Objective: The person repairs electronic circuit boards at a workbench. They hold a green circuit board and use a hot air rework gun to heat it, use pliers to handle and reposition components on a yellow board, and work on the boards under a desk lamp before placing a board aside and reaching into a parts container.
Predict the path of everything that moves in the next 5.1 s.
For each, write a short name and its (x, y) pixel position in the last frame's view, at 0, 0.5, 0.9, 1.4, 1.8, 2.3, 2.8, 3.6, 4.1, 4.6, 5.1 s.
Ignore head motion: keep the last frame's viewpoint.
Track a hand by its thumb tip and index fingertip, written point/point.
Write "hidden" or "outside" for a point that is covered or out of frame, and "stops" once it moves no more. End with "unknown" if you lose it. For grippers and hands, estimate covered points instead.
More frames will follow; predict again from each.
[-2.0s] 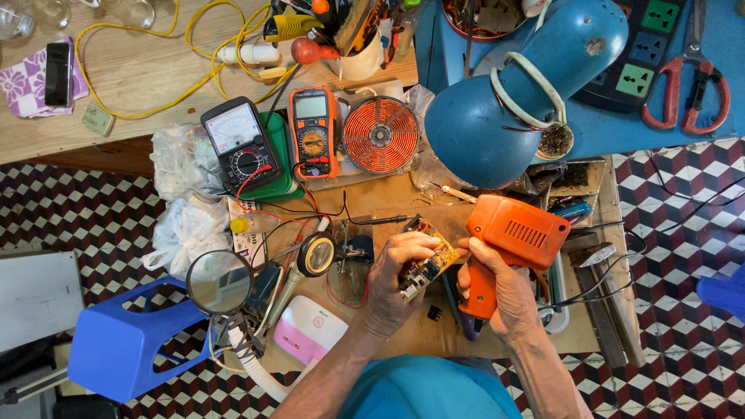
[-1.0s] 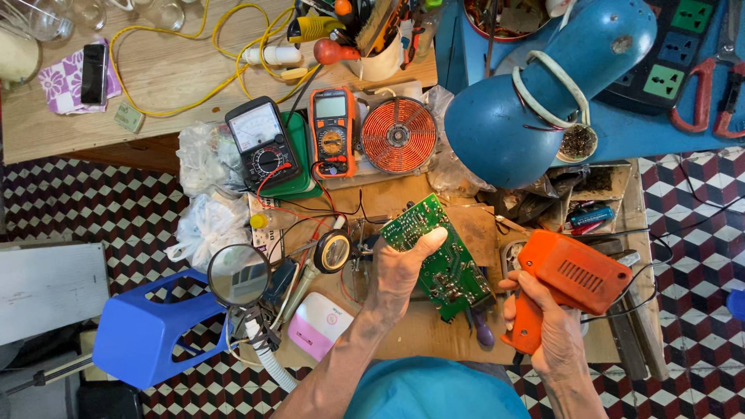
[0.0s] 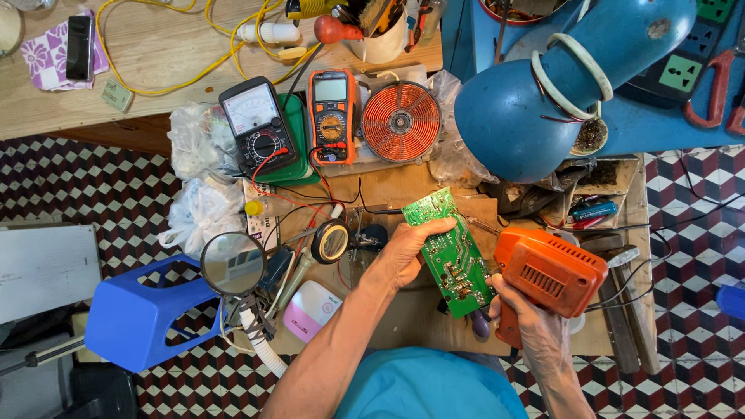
green and yellow circuit board: (448, 253) (447, 249) (450, 255) (451, 255) (451, 256) (451, 255) (450, 256) (450, 254) (465, 283) (454, 330) (440, 330)
orange soldering gun: (546, 275) (556, 269) (548, 274) (546, 275) (545, 276) (544, 274) (545, 276) (557, 281) (602, 307) (593, 366) (598, 375)
left hand: (449, 222)/(453, 216) (457, 230)/(455, 222) (458, 229)/(464, 220) (457, 228)/(465, 222) (457, 230)/(461, 223) (456, 230)/(461, 224) (458, 231)/(462, 224) (463, 234)/(472, 223) (470, 286)/(462, 263) (477, 353)/(481, 342) (487, 375)/(485, 346)
right hand: (499, 281)/(495, 278) (506, 273)/(501, 269) (501, 281)/(504, 279) (498, 283)/(501, 284) (498, 284)/(500, 286) (498, 281)/(501, 283) (500, 285)/(502, 284) (510, 288)/(509, 290) (542, 301)/(543, 281) (515, 365)/(519, 327) (512, 369)/(524, 336)

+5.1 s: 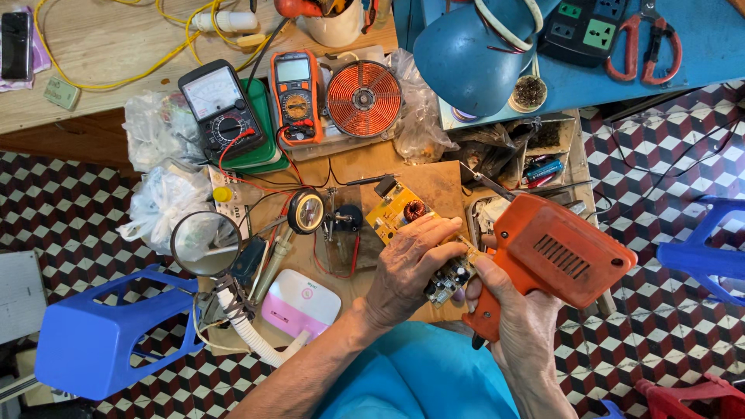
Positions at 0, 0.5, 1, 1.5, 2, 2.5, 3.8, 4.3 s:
green and yellow circuit board: (419, 241) (418, 235) (420, 228) (424, 228) (421, 214) (418, 196) stops
orange soldering gun: (554, 255) (552, 247) (552, 238) (557, 231) (567, 227) (515, 203) (499, 195) (500, 195)
left hand: (463, 276)/(459, 244) (468, 290)/(454, 240) (449, 255)/(447, 221) (455, 248)/(464, 221) (440, 191)/(438, 180) (427, 168)/(433, 167) stops
right hand: (484, 265)/(492, 241) (485, 257)/(490, 234) (484, 249)/(490, 227) (489, 244)/(494, 223) (499, 230)/(496, 232) (470, 219)/(470, 219) (460, 211)/(465, 204) (459, 211)/(465, 201)

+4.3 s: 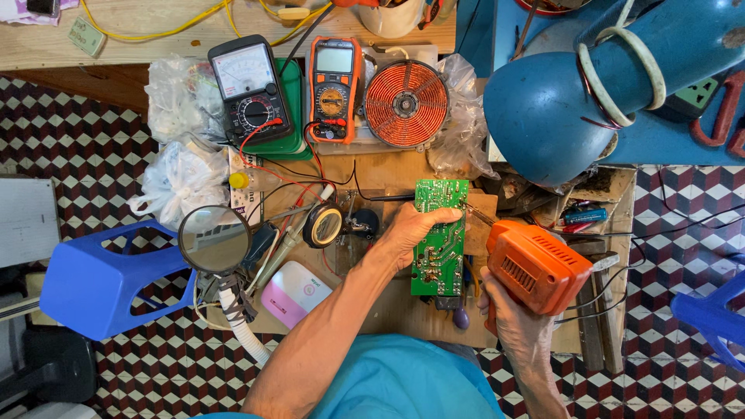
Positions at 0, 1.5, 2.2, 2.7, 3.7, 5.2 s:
green and yellow circuit board: (439, 239) (439, 239) (440, 238) (440, 242) (424, 308) (564, 296)
orange soldering gun: (536, 269) (536, 267) (538, 267) (570, 296) (559, 299) (634, 394)
left hand: (456, 213)/(461, 208) (456, 214)/(464, 208) (456, 214)/(460, 208) (456, 218)/(463, 209) (431, 275)/(440, 267) (517, 343)/(516, 326)
right hand: (485, 276)/(494, 264) (488, 273)/(492, 265) (488, 272)/(494, 267) (513, 291)/(514, 283) (554, 322)/(598, 303) (571, 349)/(622, 286)

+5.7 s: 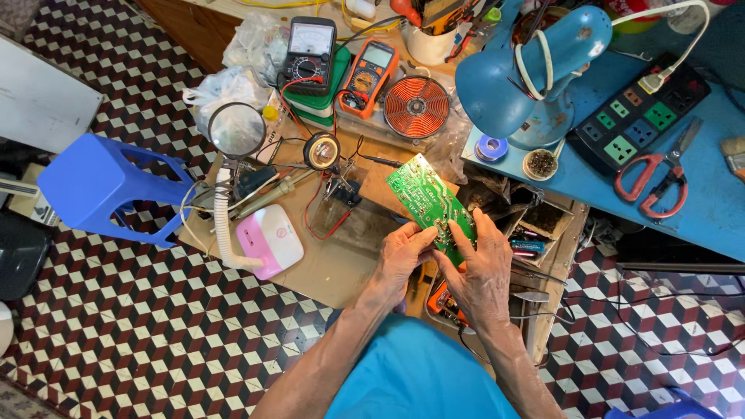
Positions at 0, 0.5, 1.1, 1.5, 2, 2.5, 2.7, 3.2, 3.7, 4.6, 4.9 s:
green and yellow circuit board: (432, 208) (431, 214) (415, 271) (450, 249) (444, 235) (434, 240) (433, 239) (443, 236) (438, 237) (410, 188) (410, 188)
left hand: (430, 229)/(438, 227) (417, 232)/(422, 230) (390, 254)/(397, 256) (426, 277)/(436, 257) (357, 235)/(366, 220) (368, 244)/(381, 234) (368, 241)/(381, 233) (372, 239)/(385, 231) (366, 238)/(381, 232) (346, 205)/(352, 209) (414, 270)/(417, 271)
right hand: (437, 258)/(453, 222) (451, 259)/(471, 231) (468, 291)/(464, 286) (464, 258)/(448, 248) (455, 246)/(441, 229) (446, 251)/(431, 237) (446, 250)/(431, 237) (443, 243)/(429, 230) (437, 245)/(426, 236) (409, 253)/(414, 244) (372, 268)/(375, 248)

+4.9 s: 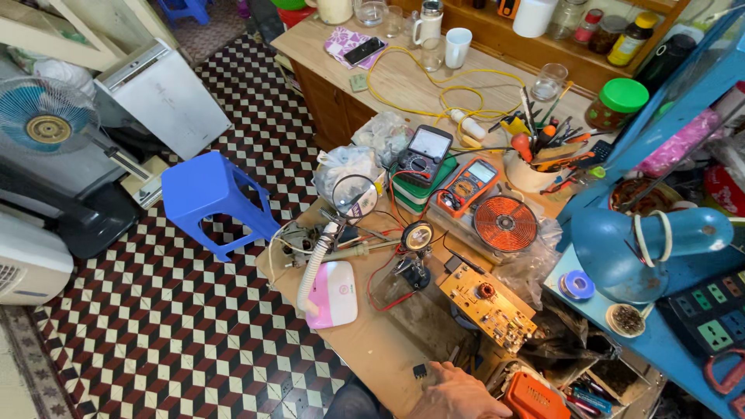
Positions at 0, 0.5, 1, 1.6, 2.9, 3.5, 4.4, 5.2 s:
black analog multimeter: (424, 156) (424, 156) (428, 143) (421, 147) (389, 129) (380, 136) stops
left hand: (495, 408)/(493, 408) (344, 121)/(349, 121) (422, 135)/(393, 93) (402, 113)/(376, 101) (389, 119)/(374, 82) (385, 174)/(416, 138) (387, 178)/(407, 149) (464, 178)/(453, 140)
right hand: (431, 377)/(437, 356) (433, 301)/(448, 297) (403, 226)/(420, 225) (385, 210)/(403, 210) (399, 280)/(417, 285) (393, 314)/(409, 322) (385, 325)/(404, 325) (453, 293)/(462, 289)

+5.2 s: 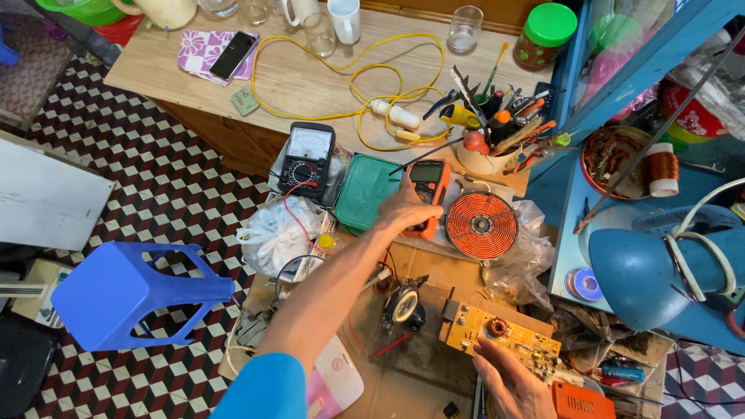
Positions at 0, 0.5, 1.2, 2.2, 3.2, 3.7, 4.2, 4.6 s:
orange digital multimeter: (425, 196) (366, 179) (365, 192) stops
round copper induction coil: (481, 225) (481, 225) (482, 227) (424, 226) outside outside hidden hidden
left hand: (440, 216)/(403, 164) (382, 195)/(359, 146) (471, 201)/(456, 194) (405, 227)/(392, 208) outside outside (466, 246)/(463, 248) (471, 240)/(474, 242)
right hand: (482, 363)/(485, 343) (497, 266)/(503, 260) (503, 232)/(502, 235) (443, 300)/(459, 253) outside outside outside (533, 232)/(530, 236)

